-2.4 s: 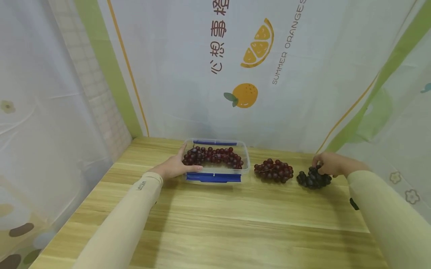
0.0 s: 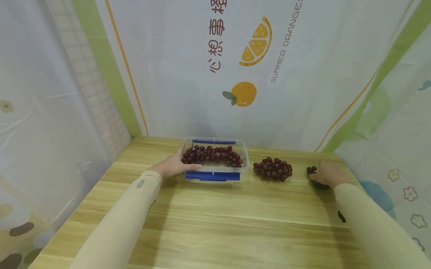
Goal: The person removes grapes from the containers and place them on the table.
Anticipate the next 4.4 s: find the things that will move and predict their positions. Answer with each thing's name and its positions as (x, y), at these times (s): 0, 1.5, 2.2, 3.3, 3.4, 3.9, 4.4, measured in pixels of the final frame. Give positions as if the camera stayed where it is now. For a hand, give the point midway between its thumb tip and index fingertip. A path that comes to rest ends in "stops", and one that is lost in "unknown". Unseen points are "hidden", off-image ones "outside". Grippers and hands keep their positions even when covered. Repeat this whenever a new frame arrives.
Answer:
right hand: (313, 177) (264, 152) (234, 151) (223, 160) (223, 161) (223, 163) (219, 159)

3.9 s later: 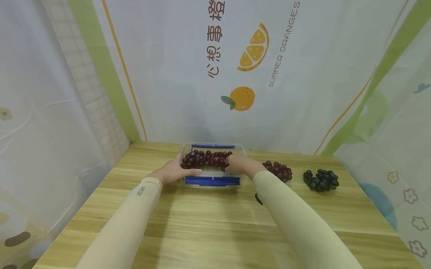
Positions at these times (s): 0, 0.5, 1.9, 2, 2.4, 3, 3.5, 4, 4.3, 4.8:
red grape bunch: (220, 160) (220, 160) (221, 161) (220, 162) (219, 164) (219, 166) (221, 164) (224, 154) (225, 150) (229, 140)
left hand: (189, 157) (189, 157) (189, 156) (189, 157) (189, 157) (189, 159) (189, 160) (190, 159) (184, 149) (185, 146)
right hand: (222, 168) (218, 164) (204, 156) (201, 158) (203, 162) (212, 167) (209, 157) (219, 143) (220, 137) (224, 126)

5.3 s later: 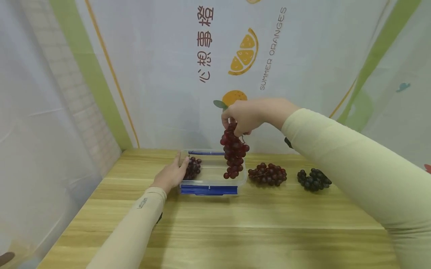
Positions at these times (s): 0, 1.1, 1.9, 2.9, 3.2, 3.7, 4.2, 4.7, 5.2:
red grape bunch: (234, 151) (278, 167) (292, 180) (293, 198) (289, 203) (278, 223) (274, 222) (274, 219) (277, 219)
left hand: (181, 153) (180, 156) (183, 167) stops
right hand: (231, 133) (273, 153) (287, 167) (288, 188) (287, 198) (285, 207) (269, 208) (268, 217) (268, 217)

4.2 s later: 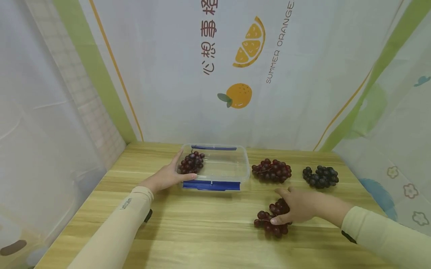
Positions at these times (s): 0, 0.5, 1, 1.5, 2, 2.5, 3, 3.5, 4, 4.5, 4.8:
right hand: (270, 204) (269, 213) (269, 213) (261, 202) (258, 197) (248, 169) (211, 154) (199, 158) (192, 166) (188, 168) (188, 171)

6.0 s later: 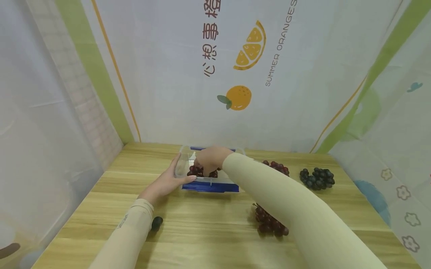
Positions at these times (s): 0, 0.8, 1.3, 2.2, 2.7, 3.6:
purple-red grape bunch: (202, 170) (204, 166) (208, 157) (233, 159) (256, 167) (296, 178)
right hand: (199, 173) (203, 168) (206, 156) (234, 158) (258, 165) (294, 178)

